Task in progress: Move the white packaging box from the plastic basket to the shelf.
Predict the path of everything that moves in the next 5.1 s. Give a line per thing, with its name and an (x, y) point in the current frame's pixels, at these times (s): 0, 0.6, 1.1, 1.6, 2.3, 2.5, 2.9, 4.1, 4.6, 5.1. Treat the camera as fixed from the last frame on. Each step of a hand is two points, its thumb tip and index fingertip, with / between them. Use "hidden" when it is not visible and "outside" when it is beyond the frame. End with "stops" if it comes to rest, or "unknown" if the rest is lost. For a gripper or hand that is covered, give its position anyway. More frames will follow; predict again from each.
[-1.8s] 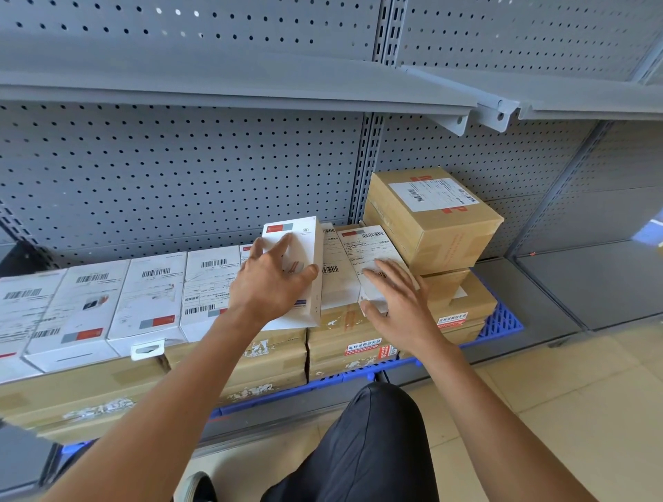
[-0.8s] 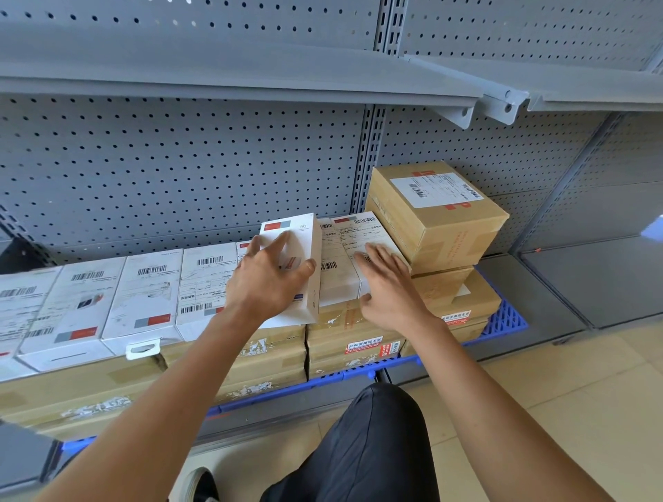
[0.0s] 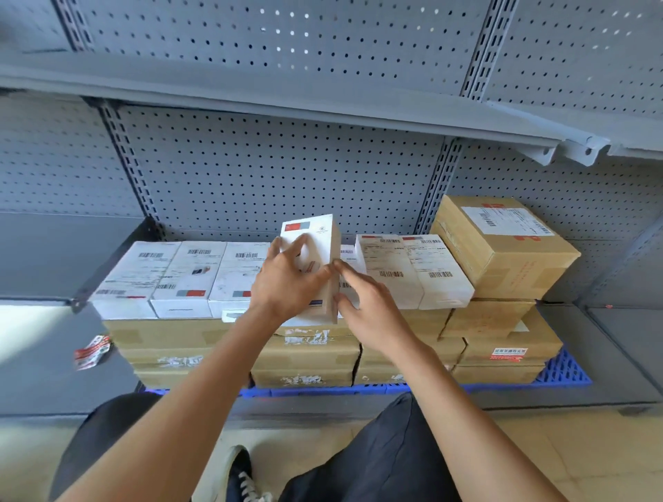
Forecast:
white box with red and grey mark: (311, 266) (154, 270) (76, 265) (103, 256) (107, 257) (107, 256) (106, 257) (66, 278) hidden hidden
left hand: (334, 263)/(307, 235) (163, 261)/(154, 238) (71, 266)/(74, 243) (93, 257)/(100, 244) (91, 260)/(97, 254) (92, 268)/(97, 254) (88, 265)/(96, 258) outside outside outside
right hand: (336, 293)/(335, 256) (201, 272)/(181, 261) (111, 267)/(102, 251) (132, 294)/(124, 252) (127, 284)/(131, 262) (129, 285)/(127, 260) (137, 287)/(128, 265) outside outside outside

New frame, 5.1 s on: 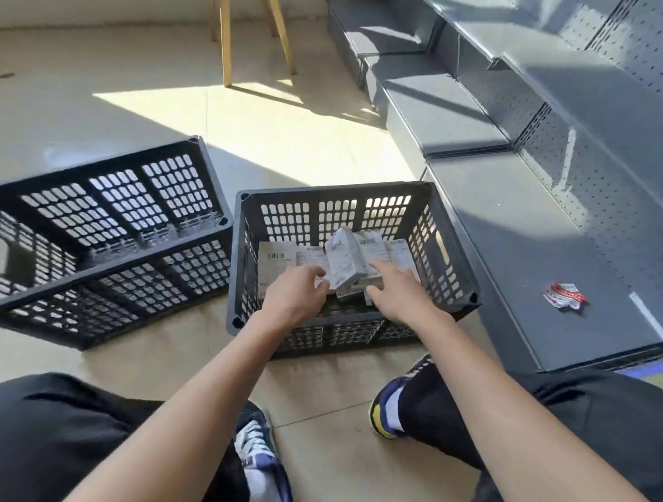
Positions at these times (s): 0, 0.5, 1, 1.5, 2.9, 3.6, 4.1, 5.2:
white barcode-labelled box: (345, 259) (345, 259) (345, 259) (343, 250) (327, 248) (361, 222) (535, 222) hidden
white barcode-labelled box: (371, 254) (371, 254) (371, 254) (371, 254) (368, 255) (419, 230) (621, 258) outside
left hand: (327, 278)/(325, 270) (306, 277)/(296, 268) (331, 273)/(323, 258) (358, 258)/(344, 264) (345, 267)/(328, 245) (377, 254)/(370, 229) (536, 276)/(530, 225) outside
right hand: (370, 284)/(371, 257) (350, 276)/(351, 254) (365, 276)/(370, 251) (379, 274)/(369, 249) (359, 279)/(368, 247) (400, 259)/(418, 222) (567, 292)/(621, 244) outside

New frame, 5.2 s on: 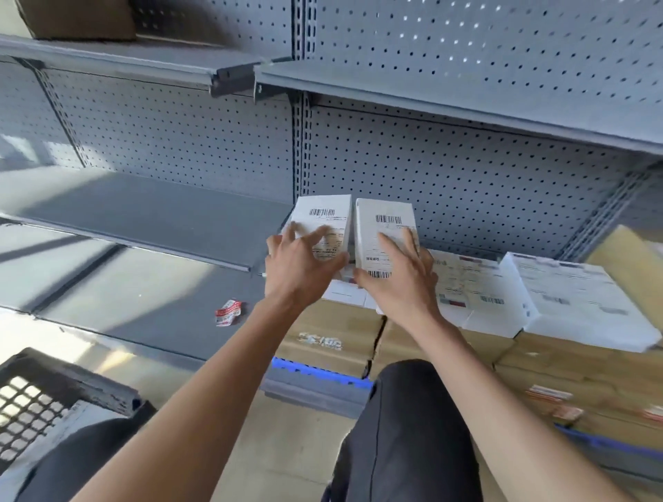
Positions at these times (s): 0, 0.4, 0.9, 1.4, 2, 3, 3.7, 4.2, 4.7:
white barcode-labelled box: (321, 232) (370, 244) (368, 264) (352, 261) (352, 261) (352, 261) (352, 261) (352, 261) hidden
white barcode-labelled box: (385, 238) (430, 255) (423, 274) (417, 271) (399, 264) (398, 264) (400, 266) (400, 266) hidden
left hand: (348, 251)/(329, 223) (397, 261)/(383, 240) (393, 276)/(379, 266) (342, 261)/(333, 247) (343, 273)/(333, 253) (337, 273)/(328, 257) (326, 280)/(322, 256) (207, 327)/(199, 306) (46, 425)/(37, 410)
right hand: (354, 267)/(381, 232) (398, 277)/(421, 249) (396, 286)/(415, 266) (384, 293)/(395, 267) (371, 283)/(376, 260) (374, 285)/(379, 265) (362, 282)/(366, 259) (248, 323)/(241, 305) (95, 396)/(89, 380)

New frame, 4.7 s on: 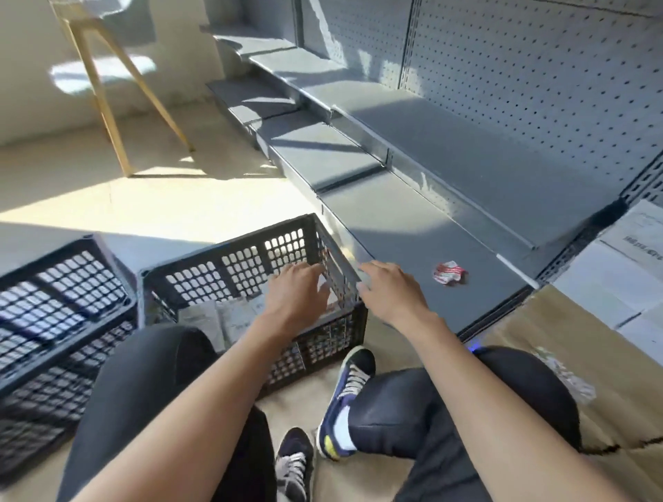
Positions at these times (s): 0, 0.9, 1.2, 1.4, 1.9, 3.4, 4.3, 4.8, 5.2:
white barcode-labelled box: hidden (283, 299) (283, 299) (283, 299) (272, 307) (283, 236) (571, 232) outside outside
white barcode-labelled box: hidden (309, 283) (309, 283) (309, 283) (304, 289) (343, 227) outside outside outside
left hand: (331, 278)/(327, 264) (268, 308)/(262, 300) (289, 310)/(288, 297) (283, 321)/(288, 305) (276, 310)/(273, 306) (312, 260)/(301, 234) (621, 300)/(629, 239) outside outside
right hand: (361, 279)/(358, 264) (295, 296)/(292, 280) (310, 301)/(303, 286) (310, 307)/(304, 287) (299, 310)/(300, 283) (325, 253)/(342, 221) (658, 323)/outside outside outside

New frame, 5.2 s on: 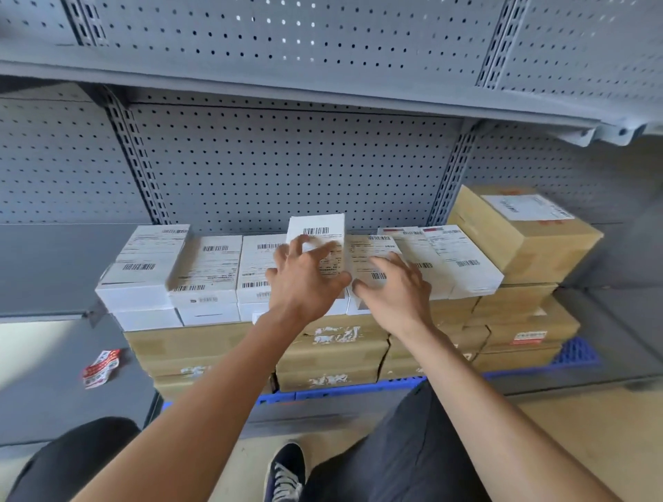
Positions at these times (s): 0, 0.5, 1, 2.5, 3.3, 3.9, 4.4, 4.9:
white barcode-labelled box: (316, 252) (316, 251) (304, 259) (331, 259) (325, 260) (319, 269) stops
left hand: (348, 273)/(333, 240) (348, 265)/(335, 240) (335, 275)/(323, 255) (363, 266)/(352, 249) (339, 283)/(329, 259) (322, 289)/(328, 268) (314, 292)/(306, 262) (311, 289)/(301, 259)
right hand: (352, 278)/(368, 256) (353, 271)/(370, 250) (344, 281)/(360, 266) (352, 297)/(355, 249) (350, 283)/(351, 245) (341, 295)/(339, 264) (341, 292)/(339, 265) (330, 290)/(330, 260)

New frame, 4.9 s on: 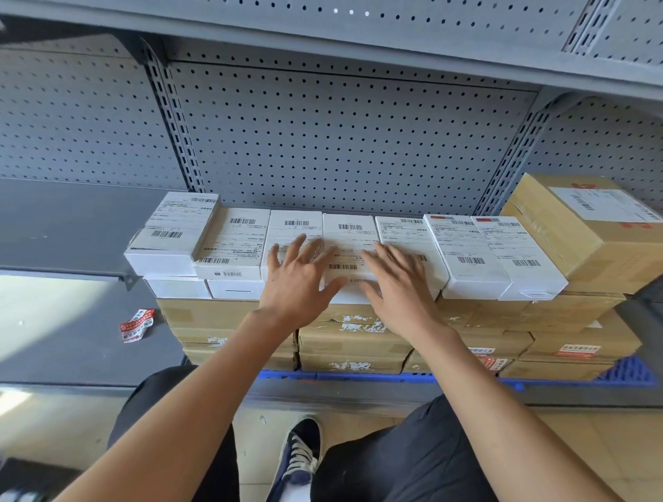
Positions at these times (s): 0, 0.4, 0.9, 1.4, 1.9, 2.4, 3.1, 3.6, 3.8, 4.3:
left hand: (343, 276)/(334, 242) (252, 249)/(233, 224) (235, 258)/(221, 249) (215, 268)/(201, 244) outside outside outside outside outside outside
right hand: (363, 279)/(365, 246) (292, 273)/(292, 238) (292, 277)/(274, 251) (247, 272)/(241, 245) (13, 354)/outside outside outside outside outside outside

